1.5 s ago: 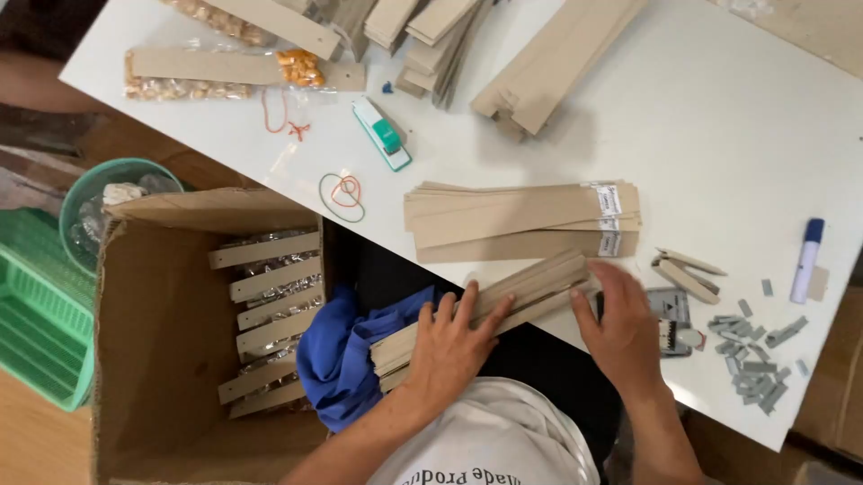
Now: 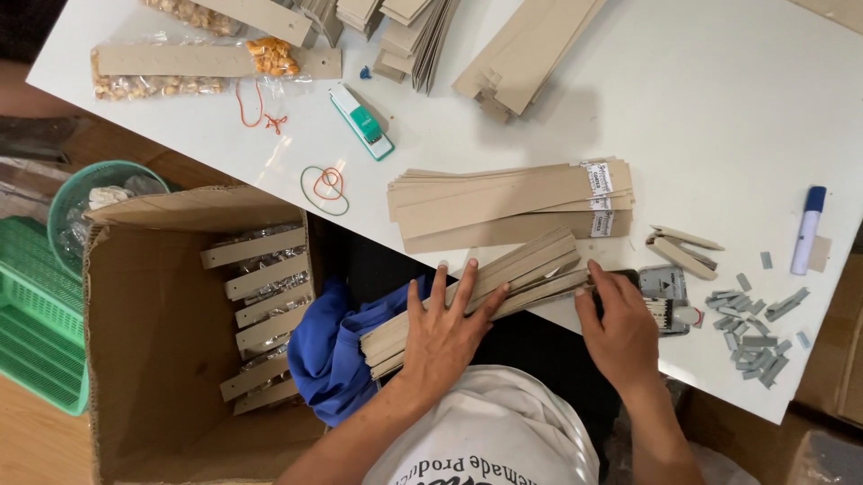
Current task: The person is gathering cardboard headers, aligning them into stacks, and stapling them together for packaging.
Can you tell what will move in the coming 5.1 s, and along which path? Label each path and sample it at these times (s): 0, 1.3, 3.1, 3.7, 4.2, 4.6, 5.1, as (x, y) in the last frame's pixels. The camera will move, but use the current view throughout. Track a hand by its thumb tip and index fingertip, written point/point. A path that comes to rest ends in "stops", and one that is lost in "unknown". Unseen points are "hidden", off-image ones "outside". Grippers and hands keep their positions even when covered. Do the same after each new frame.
thick stack of cardboard header strips: (479, 304) (489, 309) (566, 226) (644, 211) outside outside outside
orange rubber band: (329, 183) (318, 183) (673, 295) (678, 199) outside outside outside
left hand: (489, 320)/(510, 282) (476, 320)/(488, 302) (573, 284)/(560, 225) (674, 276)/(650, 205) (654, 279)/(642, 228) (591, 330)/(592, 287) (615, 344)/(630, 278)
right hand: (581, 292)/(585, 269) (347, 181)/(336, 183) (821, 332)/(754, 237) (657, 333)/(736, 290) outside outside (683, 322)/(695, 306)

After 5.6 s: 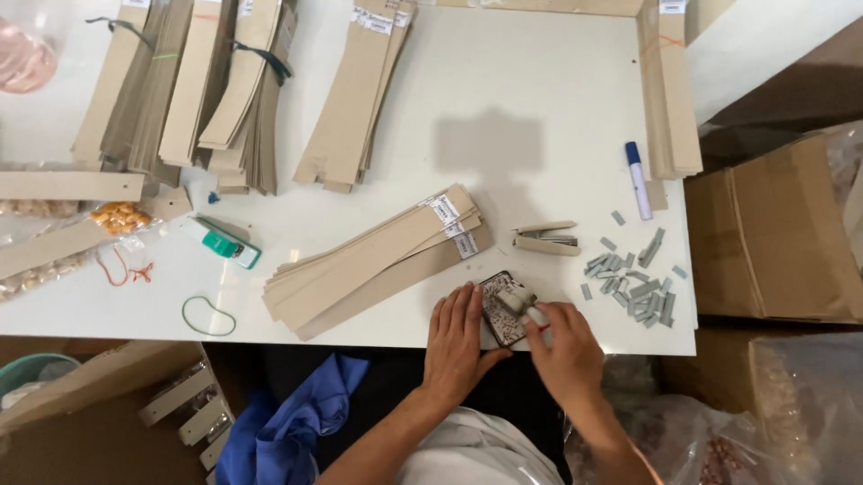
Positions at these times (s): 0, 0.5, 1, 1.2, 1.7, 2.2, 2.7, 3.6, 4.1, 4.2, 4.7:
thin stack of labeled cardboard header strips: (379, 261) (379, 261) (379, 261) (379, 261) (379, 261) (379, 261) (376, 255) (358, 264) (360, 289) (359, 287) (350, 272)
green and white stapler: (228, 242) (228, 242) (228, 242) (228, 242) (309, 259) (423, 282) (499, 299) stops
hinged ink pad tin: (507, 309) (504, 308) (234, 299) (89, 307) (108, 297) stops
gray date stamp with red mark: (520, 304) (501, 307) (199, 297) (67, 293) (99, 288) stops
blue cloth: (287, 420) (287, 420) (260, 434) (254, 448) (285, 446) (321, 446) stops
left hand: (511, 351)/(480, 288) (473, 367)/(460, 306) (294, 421)/(258, 380) (308, 435)/(310, 415) (400, 440)/(408, 397) (357, 347)/(334, 302) (362, 332)/(352, 292) (344, 285)/(325, 264) (344, 363)/(316, 317) (349, 363)/(321, 318) (321, 330)/(307, 287)
right hand: (529, 320)/(538, 308) (491, 337)/(505, 295) (218, 338)/(188, 295) (111, 335)/(39, 308) (187, 245)/(157, 225) (423, 281)/(408, 252) (432, 291)/(426, 278) (381, 287)/(377, 277) (368, 280)/(362, 246) (371, 271)/(367, 209) (435, 177)/(452, 146)

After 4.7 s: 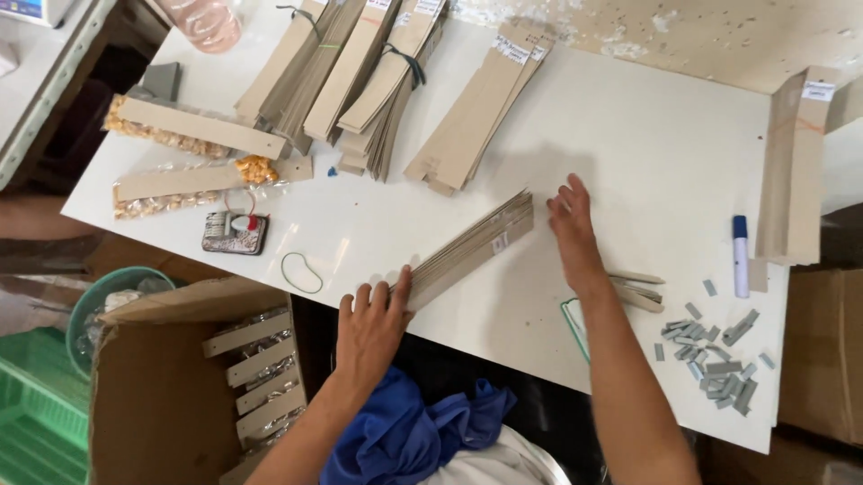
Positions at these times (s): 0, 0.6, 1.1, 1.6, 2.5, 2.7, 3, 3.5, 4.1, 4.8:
thin stack of labeled cardboard header strips: (445, 267) (444, 285) (436, 285) (468, 313) (490, 340) (494, 342) (490, 339) (484, 332) stops
green and white stapler: (576, 327) (576, 327) (589, 313) (602, 298) (532, 254) (582, 229) (624, 229) (583, 264) (568, 303) (550, 317)
left hand: (410, 311)/(414, 268) (424, 308)/(413, 272) (430, 307)/(419, 275) (477, 332)/(455, 313) (507, 349)/(505, 318) (503, 349)/(507, 324) (500, 342)/(501, 319) (496, 334)/(468, 277) (515, 329)/(522, 349) (518, 339)/(519, 348)
right hand: (555, 200)/(573, 176) (472, 256)/(476, 215) (526, 231)/(529, 202) (587, 288)/(607, 283) (531, 234)/(514, 220) (588, 218)/(577, 216) (628, 214)/(624, 219) (588, 243)/(573, 249) (638, 282)/(628, 310) (554, 320)/(559, 292)

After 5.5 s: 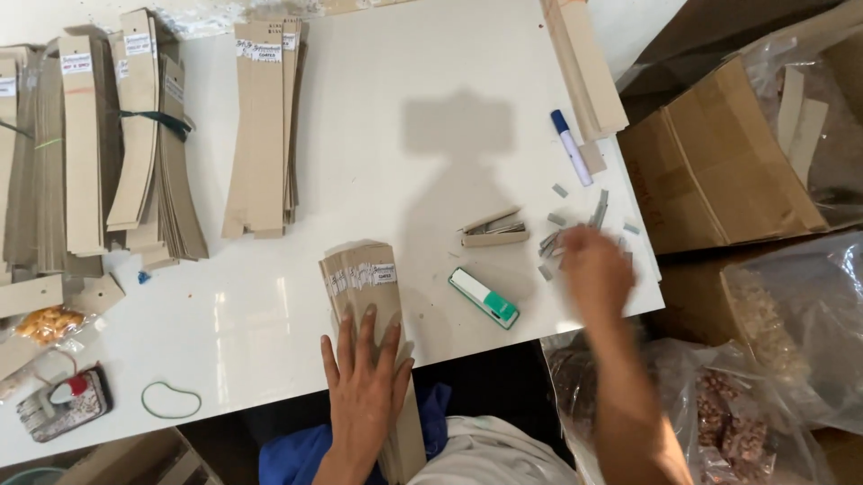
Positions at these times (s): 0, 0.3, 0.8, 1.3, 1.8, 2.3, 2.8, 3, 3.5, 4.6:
strip of staples: (599, 210) (599, 210) (603, 203) (551, 241) (487, 288) (495, 305) (462, 310) (441, 323) (422, 339) (400, 353)
left hand: (409, 359)/(396, 327) (416, 355)/(407, 324) (436, 349)/(429, 323) (478, 308)/(468, 272) (482, 284)/(484, 281) (492, 305)/(495, 298) (475, 311)/(472, 305) (457, 324)/(455, 317) (435, 338)/(435, 332) (409, 351)/(419, 343)
right hand: (565, 253)/(562, 242) (608, 216)/(611, 223) (595, 203)/(607, 213) (502, 278)/(505, 274) (501, 288)/(503, 281) (499, 299)/(496, 295) (519, 279)/(518, 274) (567, 254)/(566, 249) (575, 253)/(572, 244) (543, 274)/(537, 264)

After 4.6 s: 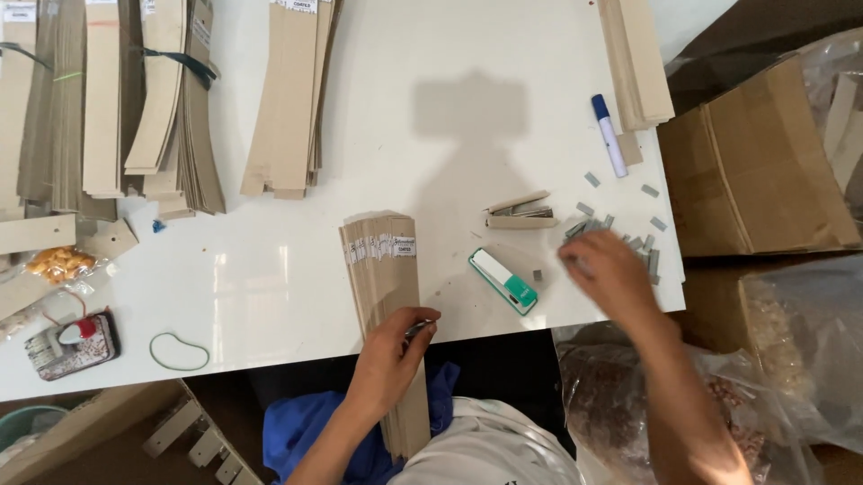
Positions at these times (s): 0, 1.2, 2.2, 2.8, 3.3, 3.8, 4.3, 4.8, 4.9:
green and white stapler: (503, 280) (542, 241) (440, 337) (419, 222) (410, 204) (408, 196) (392, 213) (428, 203) (442, 195)
left hand: (428, 326)/(438, 319) (408, 313)/(386, 283) (442, 296)/(460, 299) (400, 301)/(343, 261) (392, 327)/(391, 308) (393, 334)/(387, 317) (389, 325)/(378, 311) (401, 329)/(396, 304) (405, 334)/(402, 305)
right hand: (569, 262)/(564, 251) (544, 242)/(549, 237) (456, 331)/(455, 330) (397, 198)/(399, 210) (399, 162)/(385, 178) (398, 151)/(398, 158) (382, 167)/(375, 195) (435, 157)/(416, 181) (457, 147)/(435, 170)

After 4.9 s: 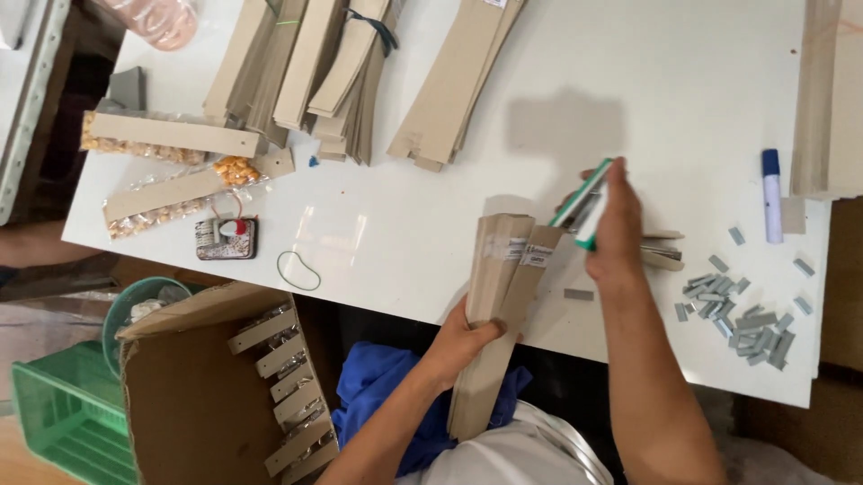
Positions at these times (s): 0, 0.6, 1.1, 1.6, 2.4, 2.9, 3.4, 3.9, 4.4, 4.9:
green and white stapler: (584, 203) (568, 211) (582, 209) (568, 209) (561, 211) (547, 211) (556, 205) (546, 211) (538, 208) (548, 209)
left hand: (510, 321)/(507, 295) (520, 320)/(515, 297) (516, 317)/(508, 301) (516, 307)/(500, 288) (498, 310)/(494, 297) (510, 311)/(494, 290) (500, 309)/(492, 296) (505, 310)/(495, 294) (505, 309)/(489, 289) (496, 311)/(491, 296)
right hand: (621, 161)/(583, 178) (584, 166)/(561, 185) (604, 164)/(578, 180) (594, 162)/(560, 185) (588, 159)/(596, 176) (574, 154)/(575, 168) (581, 149)/(589, 165) (570, 165)/(543, 177) (560, 151)/(559, 165) (569, 154)/(568, 169)

